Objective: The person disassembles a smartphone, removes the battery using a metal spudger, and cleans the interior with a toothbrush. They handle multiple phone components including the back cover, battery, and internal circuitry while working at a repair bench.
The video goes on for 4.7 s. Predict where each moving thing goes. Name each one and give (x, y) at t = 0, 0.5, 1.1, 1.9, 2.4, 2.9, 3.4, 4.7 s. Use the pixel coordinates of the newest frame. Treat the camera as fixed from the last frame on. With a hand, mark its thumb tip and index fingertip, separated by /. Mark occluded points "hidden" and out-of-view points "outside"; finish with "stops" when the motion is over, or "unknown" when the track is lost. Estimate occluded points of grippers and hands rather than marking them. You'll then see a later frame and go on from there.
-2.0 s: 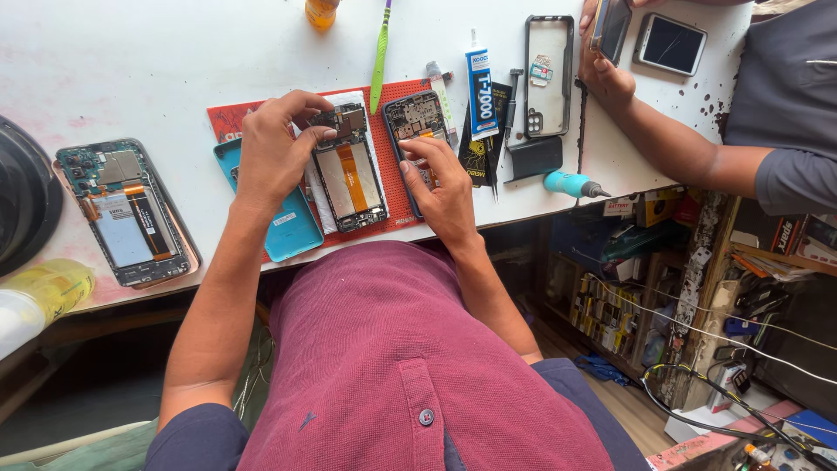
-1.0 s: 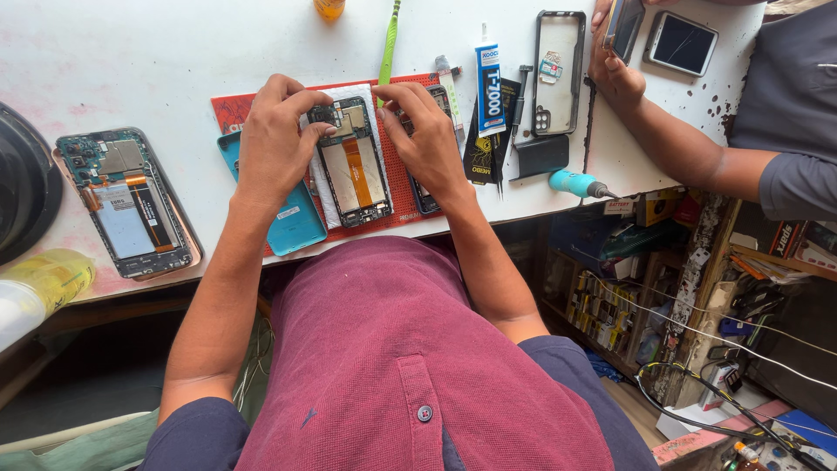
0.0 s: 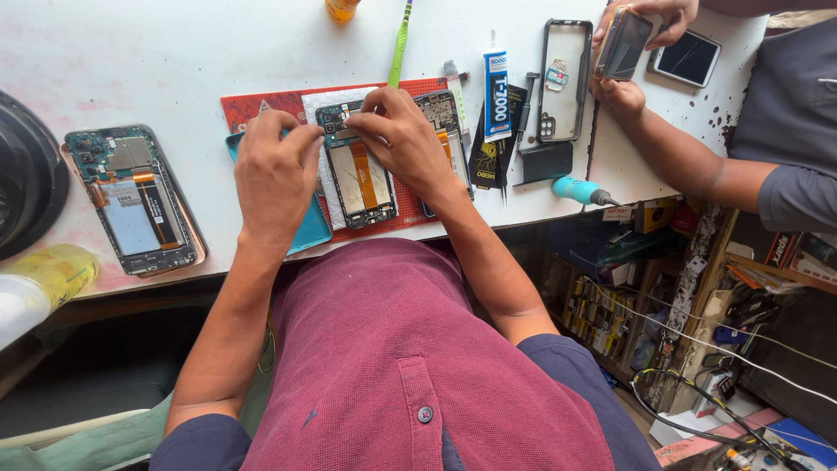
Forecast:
left hand: (321, 140)/(315, 130) (328, 148)/(320, 143) (224, 143)/(224, 132) (227, 153)/(230, 142) (232, 149)/(234, 142) (237, 147)/(237, 141) (317, 143)/(312, 137) (358, 157)/(350, 121)
right hand: (356, 133)/(350, 120) (355, 141)/(343, 122) (452, 115)/(447, 100) (494, 116)/(491, 101) (511, 121)/(510, 108) (512, 124)/(509, 113) (507, 128)/(504, 114) (371, 153)/(376, 124)

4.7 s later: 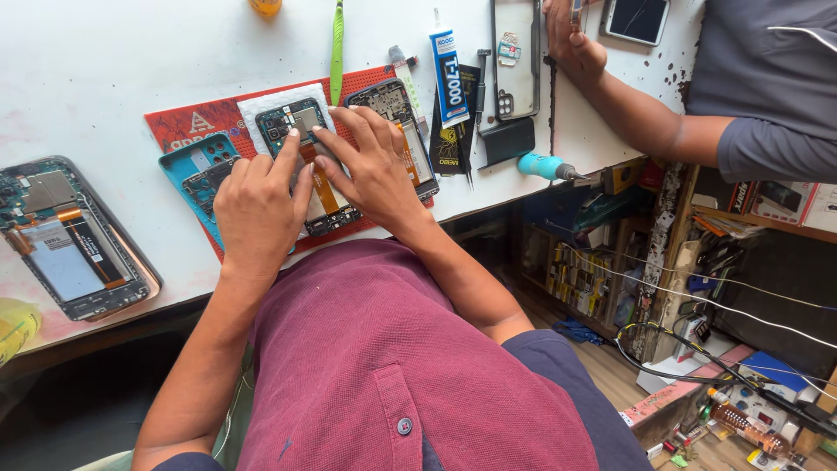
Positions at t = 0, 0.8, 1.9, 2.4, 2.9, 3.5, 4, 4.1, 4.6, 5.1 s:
small black camera module: (412, 60) hidden (418, 131) (416, 138) (420, 144) (398, 150) (388, 144) (386, 144) (378, 151) (378, 149)
left hand: (308, 170)/(292, 133) (262, 168)/(254, 152) (268, 153)/(260, 140) (277, 148)/(271, 140) (277, 148)/(270, 141) (274, 148)/(269, 140) (262, 145)/(257, 136) (266, 147)/(261, 139) (274, 147)/(260, 129) (251, 148)/(248, 126)
right hand: (320, 163)/(321, 132) (413, 74)/(413, 46) (432, 135)/(426, 121) (428, 139)/(422, 125) (432, 145)/(431, 135) (410, 160)/(411, 139) (393, 158)/(397, 136) (390, 157)/(395, 137) stops

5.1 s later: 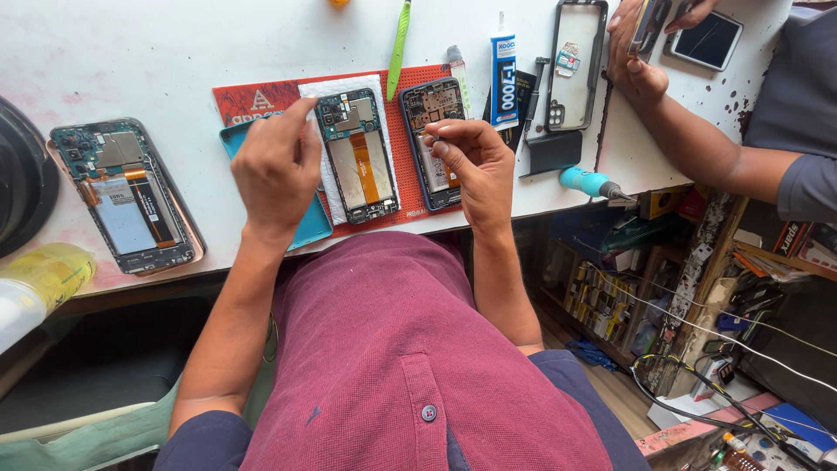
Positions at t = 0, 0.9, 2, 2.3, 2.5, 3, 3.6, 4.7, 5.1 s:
opened black phone with white battery and orange flex cable: (437, 143) (437, 143) (437, 143) (437, 143) (437, 143) (437, 143) (433, 143) (449, 151) (356, 137)
small black camera module: (429, 140) (443, 50) (436, 47) stops
left hand: (308, 123)/(309, 100) (241, 159)/(243, 147) (337, 179)/(343, 163) (363, 180)/(368, 164) (409, 201)/(408, 179) (418, 214)/(408, 179) (421, 212)/(410, 178) (405, 166)/(404, 139) (363, 147)/(352, 113)
right hand: (437, 147)/(443, 132) (448, 49)/(449, 46) (413, 179)/(466, 128) (416, 175)/(466, 128) (417, 176)/(467, 128) (416, 174)/(469, 126) (454, 158)/(461, 137) (473, 162)/(475, 137) (434, 107)/(434, 88)

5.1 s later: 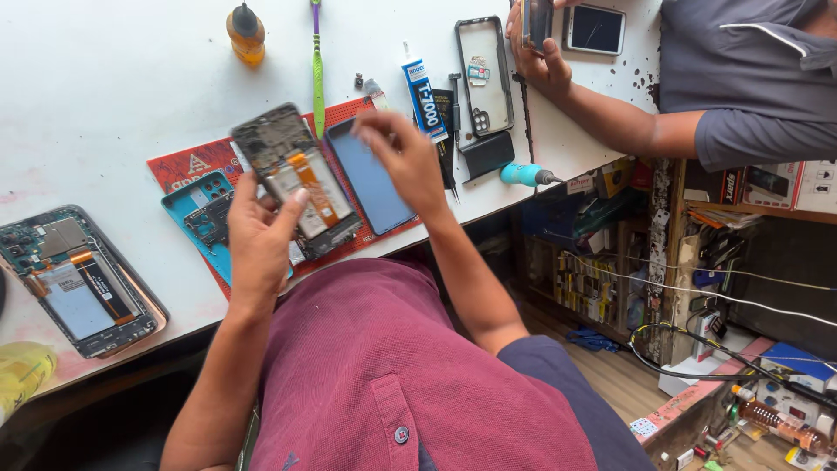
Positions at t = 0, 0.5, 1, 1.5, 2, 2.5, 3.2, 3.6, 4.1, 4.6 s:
opened black phone with white battery and orange flex cable: (296, 182) (245, 184) (249, 191) (249, 202) (245, 205) (245, 193) (251, 199) (246, 203) (240, 209) (250, 211)
flat metal spudger: (377, 99) (377, 99) (377, 99) (377, 99) (390, 124) (360, 195) (356, 194) (353, 190) (349, 198) (351, 200)
small black camera module: (358, 81) (358, 73) (497, 107) (480, 106) stops
left hand: (303, 189)/(287, 162) (256, 204)/(229, 175) (262, 209)/(237, 178) (239, 208)/(229, 177) (244, 214)/(221, 177) (261, 213)/(224, 178) (268, 220)/(229, 187) (266, 220)/(226, 181) (301, 218)/(209, 183) (302, 219)/(233, 182)
right hand: (363, 138)/(360, 121) (354, 78)/(357, 63) (488, 100)/(498, 88) (419, 156)/(418, 139) (396, 153)/(401, 134) (329, 207)/(338, 189) (325, 204)/(337, 196) (321, 207)/(337, 198) (319, 221)/(328, 207) (325, 227)/(331, 211)

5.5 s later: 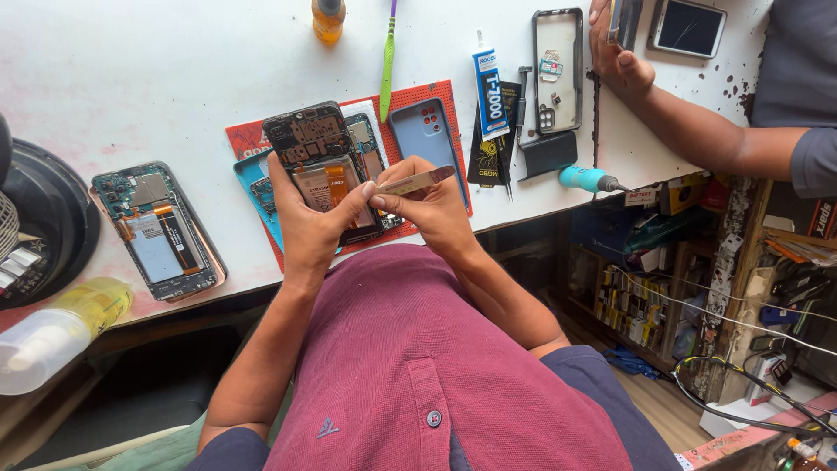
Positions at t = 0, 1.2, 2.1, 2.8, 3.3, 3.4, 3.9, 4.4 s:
opened black phone with white battery and orange flex cable: (323, 173) (313, 161) (363, 190) (341, 172) stops
flat metal spudger: (412, 183) (416, 191) (459, 130) (442, 175) (433, 192) (427, 204) stops
left hand: (369, 184)/(316, 148) (311, 156)/(297, 142) (279, 211)/(321, 187) (333, 170)/(295, 129) (347, 180)/(310, 152) (351, 181)/(309, 156) (359, 186)/(315, 165) (356, 184)/(311, 163)
right hand: (376, 201)/(385, 191) (388, 187)/(396, 183) (440, 132)/(443, 125) (405, 169)/(416, 153) (400, 177)/(408, 163) (394, 180)/(403, 165) stops

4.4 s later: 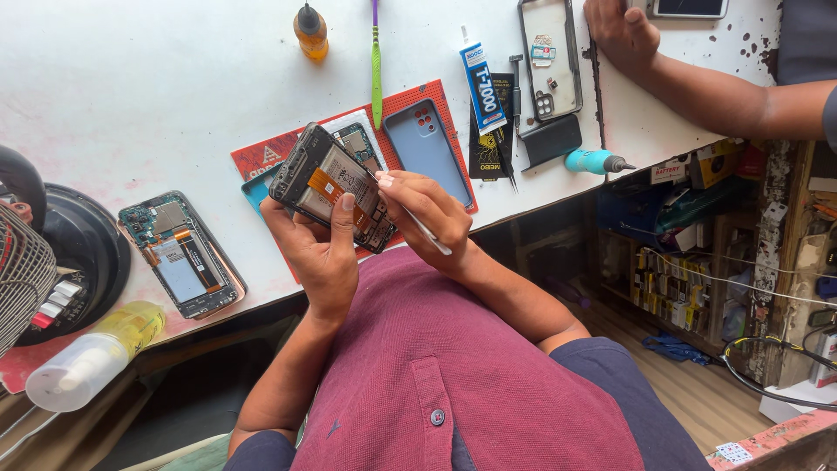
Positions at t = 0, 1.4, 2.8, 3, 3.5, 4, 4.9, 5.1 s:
opened black phone with white battery and orange flex cable: (333, 187) (334, 191) (340, 191) (352, 198) (357, 202) (354, 199) (338, 222) (342, 228)
flat metal spudger: (415, 220) (468, 206) (471, 189) (449, 187) (431, 200) (404, 213) (428, 189) (414, 206)
left hand: (348, 201)/(303, 186) (344, 209)/(276, 173) (353, 211)/(289, 172) (362, 218)/(305, 178) (365, 220)/(321, 187) (370, 218)/(324, 182) (326, 215)/(315, 182) (327, 218)/(317, 184)
right hand: (382, 195)/(384, 178) (415, 212)/(426, 187) (418, 196)/(423, 177) (412, 196)/(414, 171) (394, 185)/(392, 162) (381, 184)/(376, 168) (390, 192)/(388, 177) (374, 200)/(367, 181)

